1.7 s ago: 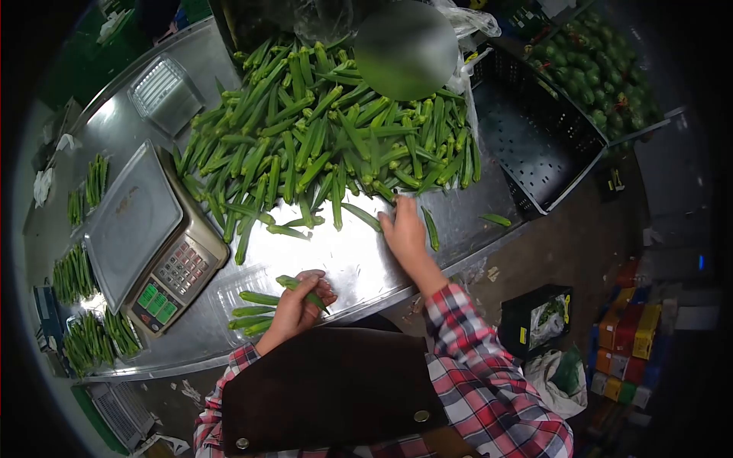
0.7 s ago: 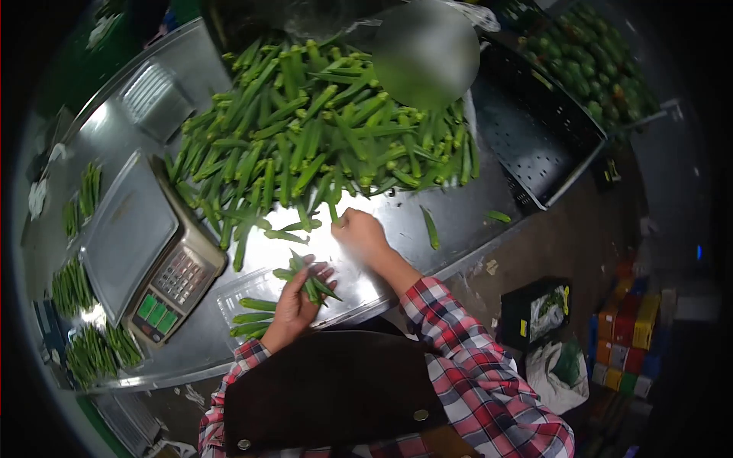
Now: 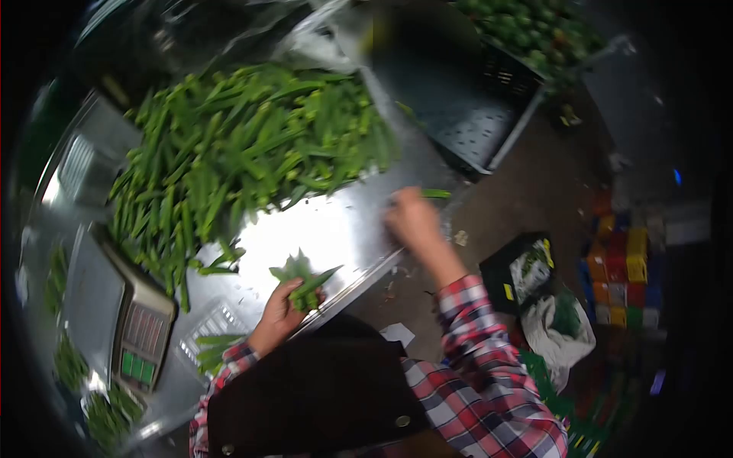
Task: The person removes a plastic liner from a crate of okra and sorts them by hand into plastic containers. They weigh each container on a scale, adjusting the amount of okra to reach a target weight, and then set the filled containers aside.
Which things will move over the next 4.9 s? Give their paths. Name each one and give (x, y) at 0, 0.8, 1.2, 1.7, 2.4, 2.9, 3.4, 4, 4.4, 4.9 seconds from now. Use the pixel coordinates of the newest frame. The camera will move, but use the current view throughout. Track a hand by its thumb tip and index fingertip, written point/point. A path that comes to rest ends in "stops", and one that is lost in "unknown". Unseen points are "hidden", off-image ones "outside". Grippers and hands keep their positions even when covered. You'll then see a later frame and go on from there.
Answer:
clear plastic okra tray: (214, 338) (214, 338) (214, 338) (214, 338) (214, 338) (214, 338) (214, 338) (214, 338) (208, 348) (119, 298)
handful of okra pods: (302, 282) (208, 338) (205, 342) (215, 340) (215, 340) (215, 340) (215, 340) hidden hidden hidden
green okra pod: (392, 204) (251, 313) hidden hidden hidden hidden hidden hidden hidden hidden
green okra pod: (218, 270) (218, 270) (218, 270) (203, 279) (196, 300) hidden hidden hidden hidden hidden
left hand: (297, 279)/(309, 274) (206, 360)/(194, 324) (205, 368)/(195, 352) (205, 366)/(190, 345) (200, 367)/(183, 352) (191, 364)/(176, 353) (204, 367)/(193, 356) (193, 377)/(182, 367) (196, 377)/(182, 365) (143, 386)/(132, 376)
right hand: (391, 214)/(398, 203) (264, 319)/(253, 306) (222, 364)/(219, 360) (212, 284)/(212, 277) (207, 315)/(212, 302) (182, 272)/(195, 264) (219, 270)/(230, 256) (217, 344)/(217, 331) (240, 331)/(239, 325) (135, 277)/(138, 269)

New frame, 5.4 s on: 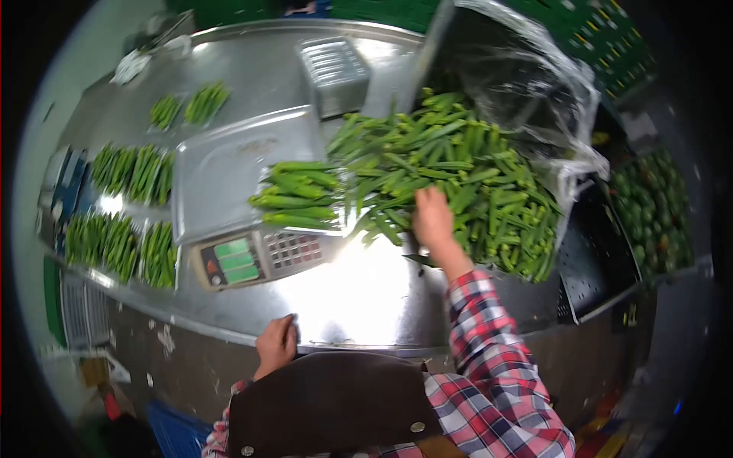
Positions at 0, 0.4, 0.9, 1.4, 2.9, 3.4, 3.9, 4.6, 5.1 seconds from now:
clear plastic okra tray: (300, 196) (300, 196) (300, 196) (294, 222) (134, 104) (143, 110) stops
clear plastic okra tray: hidden hidden hidden hidden hidden hidden (307, 53) (223, 92) (301, 317)
left hand: (291, 328)/(291, 318) (281, 310)/(278, 301) (274, 288)/(278, 277) (235, 270)/(253, 259) (129, 117)/(131, 114) (135, 117)/(139, 119) (95, 192)/(103, 187) (97, 233)/(102, 220) (215, 337)/(227, 320)
right hand: (423, 210)/(421, 201) (446, 198)/(448, 187) (374, 199)/(379, 207) (354, 228)/(351, 226) (187, 222)/(194, 221) (233, 126)/(244, 121) (311, 81)/(319, 74) (269, 109)/(262, 106) (324, 363)/(318, 352)

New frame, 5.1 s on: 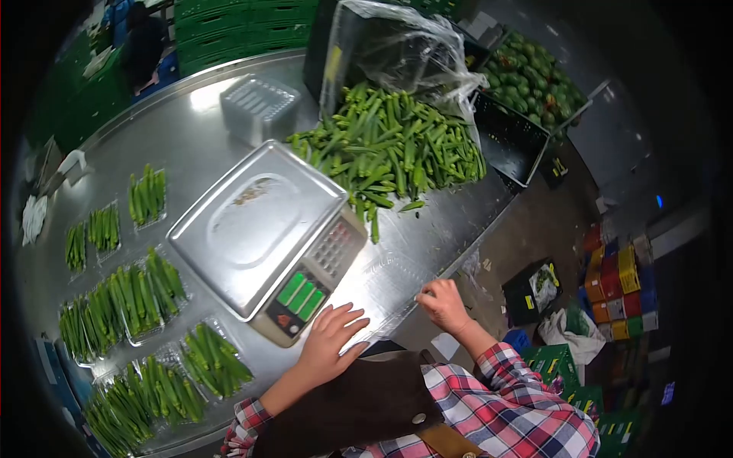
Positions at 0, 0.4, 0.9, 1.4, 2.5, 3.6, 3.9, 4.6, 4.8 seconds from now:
clear plastic okra tray: (389, 286) (406, 266) (399, 265) stops
handful of okra pods: hidden hidden hidden (378, 243) (386, 258) (399, 280) (408, 283) stops
left hand: (365, 345)/(365, 321) (399, 299)/(399, 286) (392, 227)/(383, 226) (384, 215)/(394, 216) (402, 240)/(389, 230) (400, 274)/(394, 261) (386, 226)/(388, 223) (395, 220)/(390, 218) (393, 228)/(386, 224)
right hand: (427, 304)/(420, 298) (424, 238)/(425, 234) (403, 217)/(400, 214) (395, 191)/(388, 185) (359, 167)/(346, 159) (383, 190)/(381, 183) (392, 195)/(392, 189) (373, 173)/(372, 169) (369, 173)/(366, 169)

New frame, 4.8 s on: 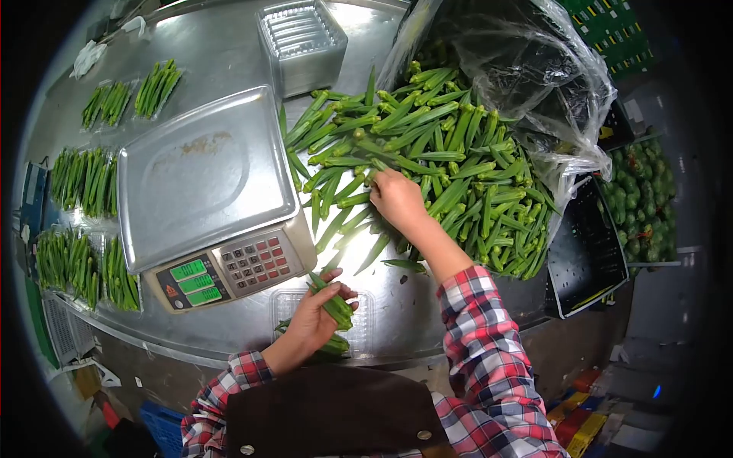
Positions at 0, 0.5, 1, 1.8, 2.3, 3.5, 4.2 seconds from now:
clear plastic okra tray: (321, 323) (321, 323) (321, 323) (321, 323) (321, 323) (321, 323) (303, 242)
handful of okra pods: (332, 301) (339, 299) (329, 324) (319, 324) (319, 324) hidden hidden
left hand: (337, 287)/(338, 274) (337, 287)/(338, 270) (325, 333)/(324, 305) (305, 349)/(303, 325) (299, 354)/(301, 342) (275, 331)/(267, 311) (232, 322)/(200, 289)
right hand: (378, 192)/(377, 184) (367, 271)/(366, 254) (366, 245)/(356, 232) (331, 295)/(329, 281) (345, 242)/(337, 225) (335, 312)/(340, 302) (371, 249)/(372, 249)

